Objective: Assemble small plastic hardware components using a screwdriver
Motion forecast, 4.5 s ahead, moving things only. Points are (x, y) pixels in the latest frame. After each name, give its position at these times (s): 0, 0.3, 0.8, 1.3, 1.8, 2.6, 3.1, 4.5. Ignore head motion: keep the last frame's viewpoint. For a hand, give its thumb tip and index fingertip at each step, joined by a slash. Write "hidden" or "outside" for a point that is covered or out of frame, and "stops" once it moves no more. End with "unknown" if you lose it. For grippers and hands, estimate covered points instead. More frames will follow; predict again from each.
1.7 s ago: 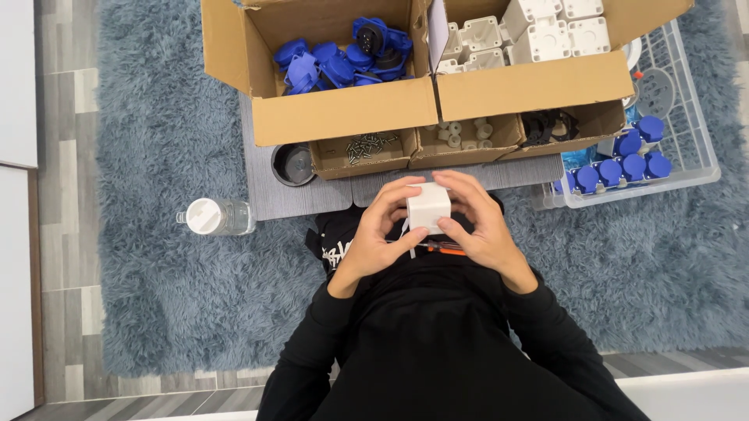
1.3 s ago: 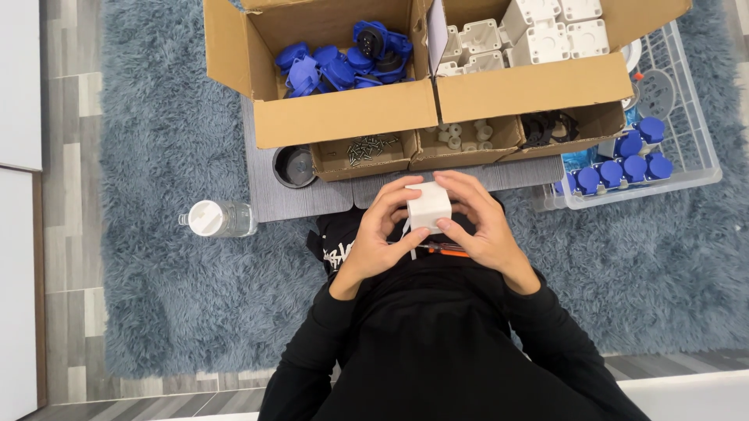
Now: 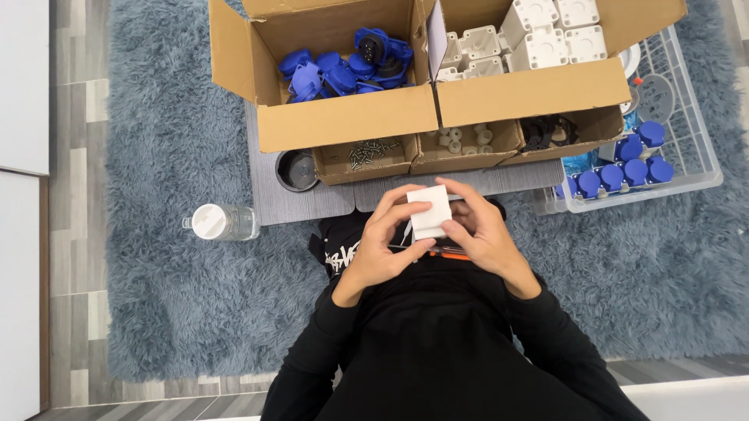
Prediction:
left hand: (433, 242)/(430, 203) (418, 228)/(409, 179) (430, 240)/(424, 203) (420, 227)/(410, 178) (434, 239)/(424, 200) (431, 237)/(426, 210) (417, 225)/(403, 176) (429, 233)/(424, 199)
right hand: (444, 222)/(440, 179) (432, 245)/(434, 197) (449, 221)/(440, 178) (437, 237)/(439, 201) (444, 230)/(445, 175) (445, 221)/(439, 180) (437, 235)/(432, 223) (443, 220)/(438, 179)

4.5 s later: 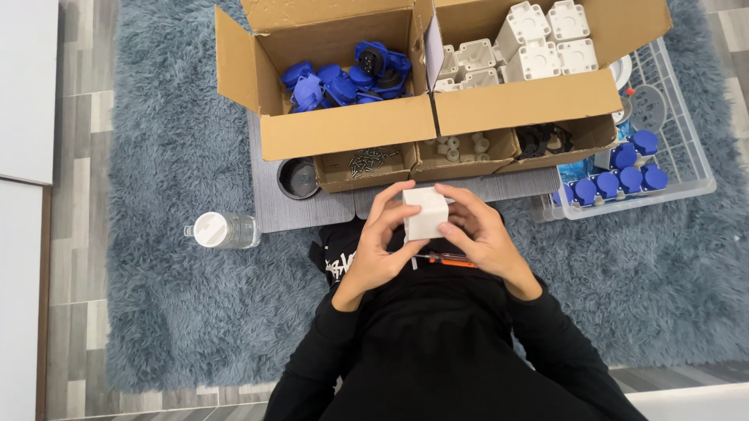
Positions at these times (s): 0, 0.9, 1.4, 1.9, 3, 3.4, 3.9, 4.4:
white plastic housing: (425, 213) (487, 34) (492, 43) stops
white socket housing with blue cap: (618, 157) (618, 157) (618, 157) (618, 157) (646, 158) (707, 166) (479, 200) (417, 201)
left hand: (428, 240)/(422, 206) (428, 229)/(427, 206) (468, 357)/(484, 332) (474, 360)/(493, 345) outside (549, 396)/(535, 407) (521, 359)/(511, 379) (479, 323)/(479, 353)
right hand: (441, 226)/(437, 187) (485, 41)/(486, 8) unknown

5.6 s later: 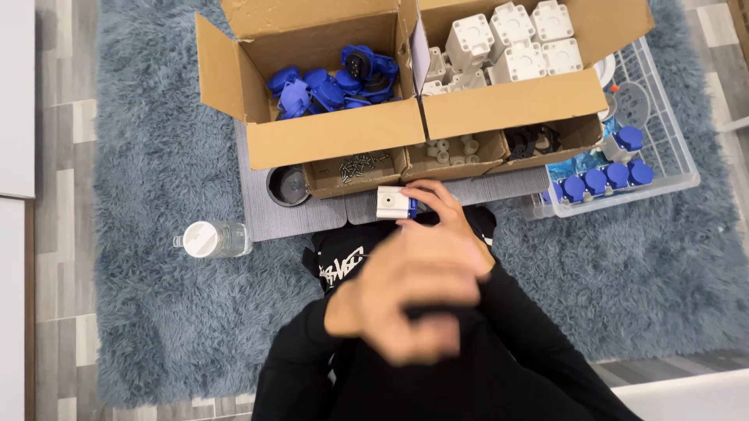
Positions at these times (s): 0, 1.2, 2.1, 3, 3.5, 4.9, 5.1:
left hand: (453, 336)/(469, 300) (398, 201)/(393, 198) (402, 200)/(394, 190) (403, 208)/(408, 196) (402, 203)/(396, 189) (406, 200)/(396, 192) (404, 199)/(396, 196)

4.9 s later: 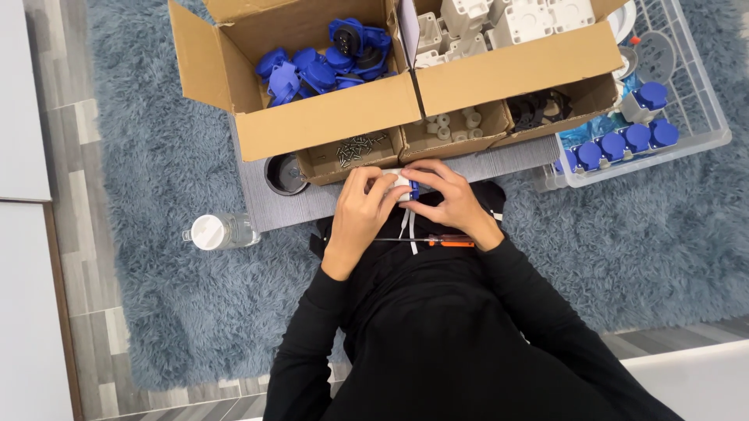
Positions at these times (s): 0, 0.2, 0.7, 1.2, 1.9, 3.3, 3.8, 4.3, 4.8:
orange-handled screwdriver: (432, 240) (432, 240) (432, 240) (432, 240) (437, 239) (511, 188) (510, 186) (507, 189) (505, 195)
left hand: (405, 184)/(394, 177) (403, 184)/(395, 181) (390, 198)/(390, 194) (381, 196)/(389, 186) (444, 139)/(440, 134) (417, 195)/(412, 177) (412, 197)/(413, 175) stops
right hand: (403, 201)/(401, 172) (403, 201)/(402, 173) (404, 202)/(400, 172) (440, 206)/(442, 182) (457, 248)/(456, 232) (548, 185)/(547, 179) (547, 175)/(539, 178) (536, 182)/(532, 184) (531, 193)/(524, 184)

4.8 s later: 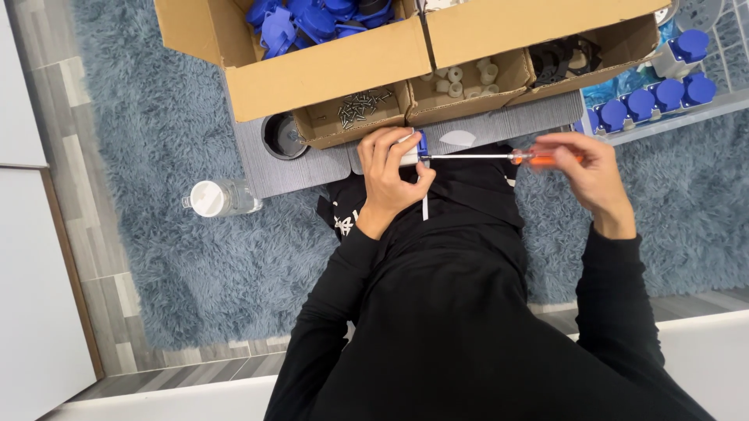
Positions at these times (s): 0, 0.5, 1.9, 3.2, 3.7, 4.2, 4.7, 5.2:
orange-handled screwdriver: (520, 157) (521, 150) (525, 148) (533, 146) (546, 145) (550, 139) (547, 141) (543, 150)
small metal screw: hidden hidden (429, 155) (432, 153) (439, 148) (445, 126) (437, 147) (436, 159)
left hand: (417, 159)/(418, 136) (416, 158)/(418, 136) (418, 157)/(418, 138) (421, 154)/(418, 136) (418, 147)/(419, 142) (399, 139)/(379, 139) (426, 162)/(410, 136) (423, 169)/(415, 145)
right hand: (548, 155)/(541, 145) (541, 160)/(549, 140) (550, 145)/(550, 137) (558, 152)/(561, 142) (574, 152)/(576, 141) (580, 161)/(583, 135) (596, 136)/(598, 127) (592, 141)/(592, 136)

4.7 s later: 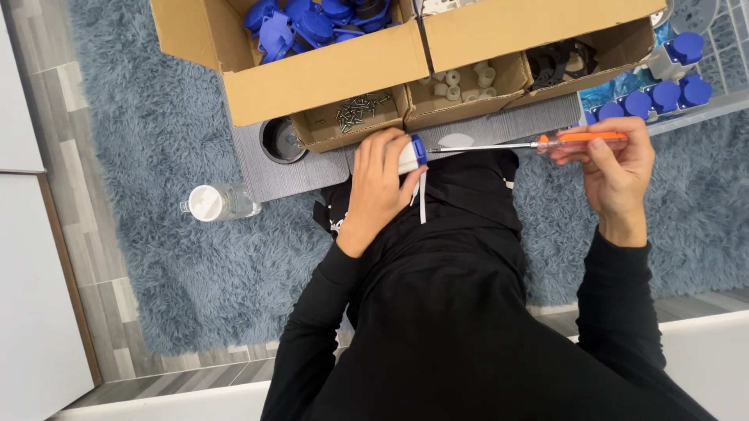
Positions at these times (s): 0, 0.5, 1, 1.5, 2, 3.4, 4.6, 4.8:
orange-handled screwdriver: (544, 144) (541, 153) (531, 152) (525, 153) (522, 162) stops
small metal screw: (435, 150) (434, 162) (430, 160) (427, 163) (425, 163) (426, 163) (424, 165) hidden
left hand: (425, 165)/(408, 139) (421, 172)/(413, 148) (427, 170)/(414, 161) (431, 173)/(421, 146) stops
right hand: (593, 139)/(595, 130) (590, 143)/(589, 138) (576, 148)/(577, 141) (565, 146)/(564, 142) (563, 154)/(553, 146) (550, 144)/(538, 155) (554, 147)/(543, 147) (551, 157)/(550, 150)

